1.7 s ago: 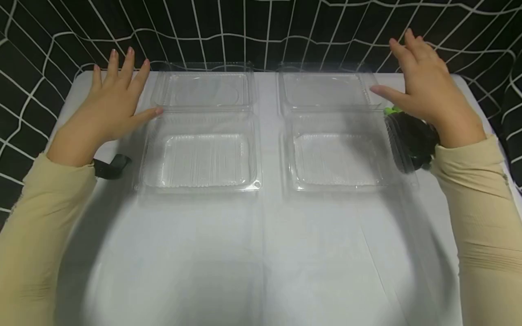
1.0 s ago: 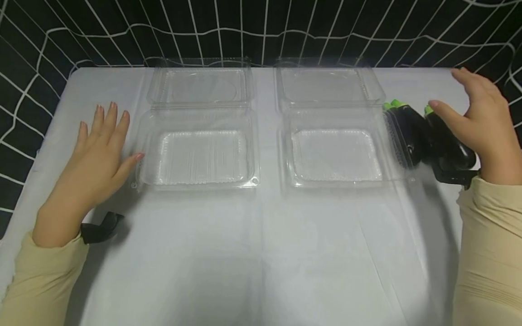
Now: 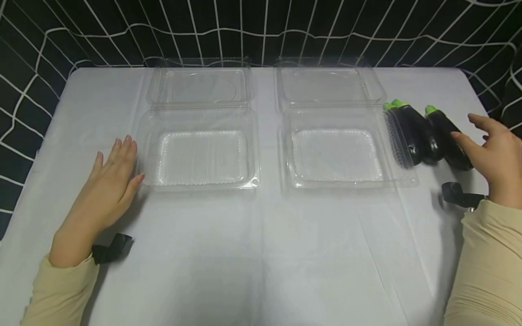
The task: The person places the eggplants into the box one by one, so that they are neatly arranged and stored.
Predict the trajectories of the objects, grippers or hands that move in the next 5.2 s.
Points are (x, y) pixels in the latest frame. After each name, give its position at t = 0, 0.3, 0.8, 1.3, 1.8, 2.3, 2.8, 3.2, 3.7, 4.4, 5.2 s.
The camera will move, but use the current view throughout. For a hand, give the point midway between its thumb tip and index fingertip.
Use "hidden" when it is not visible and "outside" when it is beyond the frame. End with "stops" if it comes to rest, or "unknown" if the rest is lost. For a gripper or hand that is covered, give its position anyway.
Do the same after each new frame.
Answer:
dark purple eggplant with green stem: (449, 139) (449, 139) (448, 136) (448, 135) (449, 134) (455, 130) (458, 118) (457, 111) (450, 105) (439, 103) (413, 102)
right hand: (458, 125) (457, 132) (450, 135) (449, 135) (450, 134) (455, 132) (459, 121) (459, 117) (454, 112) (444, 110) (421, 111)

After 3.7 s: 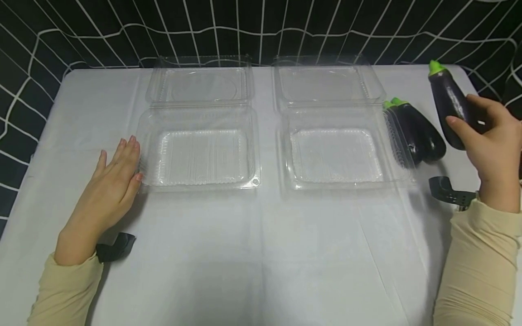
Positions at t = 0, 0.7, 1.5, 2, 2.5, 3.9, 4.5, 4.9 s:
dark purple eggplant with green stem: (451, 104) (440, 102) (415, 101) (396, 104) (382, 109) (329, 118) (307, 125) (293, 130)
right hand: (454, 110) (444, 108) (421, 110) (401, 113) (388, 119) (341, 129) (321, 135) (309, 138)

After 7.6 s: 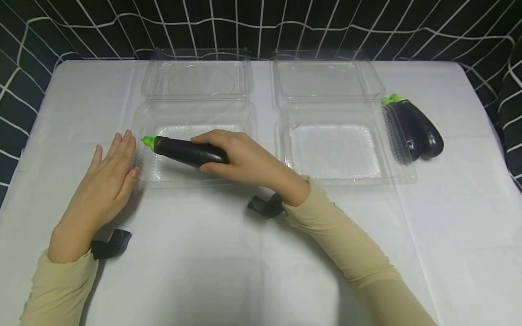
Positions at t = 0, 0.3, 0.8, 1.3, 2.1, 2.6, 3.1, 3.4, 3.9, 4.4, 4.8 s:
dark purple eggplant with green stem: (188, 152) (185, 149) (189, 152) (191, 158) (194, 164) (195, 165) (199, 165) stops
right hand: (214, 156) (211, 154) (212, 155) (213, 160) (216, 164) (214, 162) (214, 156) (216, 155) (221, 153) (236, 147) (255, 142)

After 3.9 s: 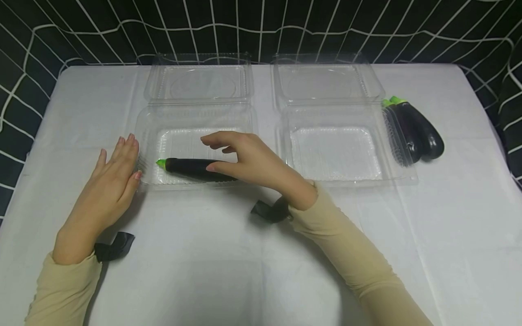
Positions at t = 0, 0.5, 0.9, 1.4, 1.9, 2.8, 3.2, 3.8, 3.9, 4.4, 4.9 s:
right hand: (222, 155) (238, 149) (256, 144) (281, 141) (305, 134) (339, 124) (351, 120) (371, 115) (376, 114) (399, 110) (411, 111)

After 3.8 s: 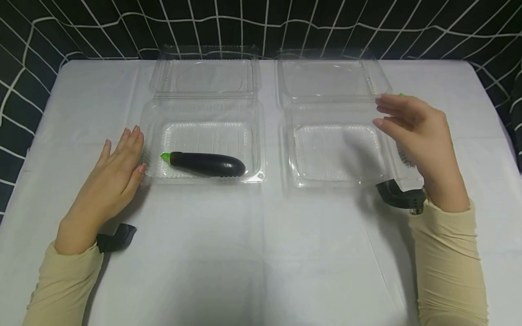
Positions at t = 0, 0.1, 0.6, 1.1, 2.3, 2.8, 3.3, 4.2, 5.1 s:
right hand: (378, 114) (383, 113) (407, 109) (420, 110) (449, 112) (446, 118) (435, 126) (432, 131) (432, 131)

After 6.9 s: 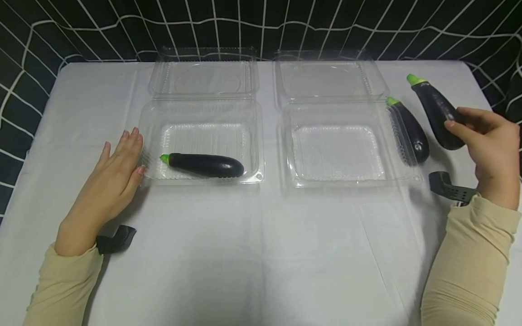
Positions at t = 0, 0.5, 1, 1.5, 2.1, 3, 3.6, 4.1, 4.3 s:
dark purple eggplant with green stem: (438, 111) (439, 103) (437, 99) (428, 99) (411, 99) (393, 101) (379, 106) (363, 108) (355, 109)
right hand: (447, 120) (449, 113) (447, 109) (441, 108) (426, 111) (407, 114) (395, 117) (379, 120) (372, 120)

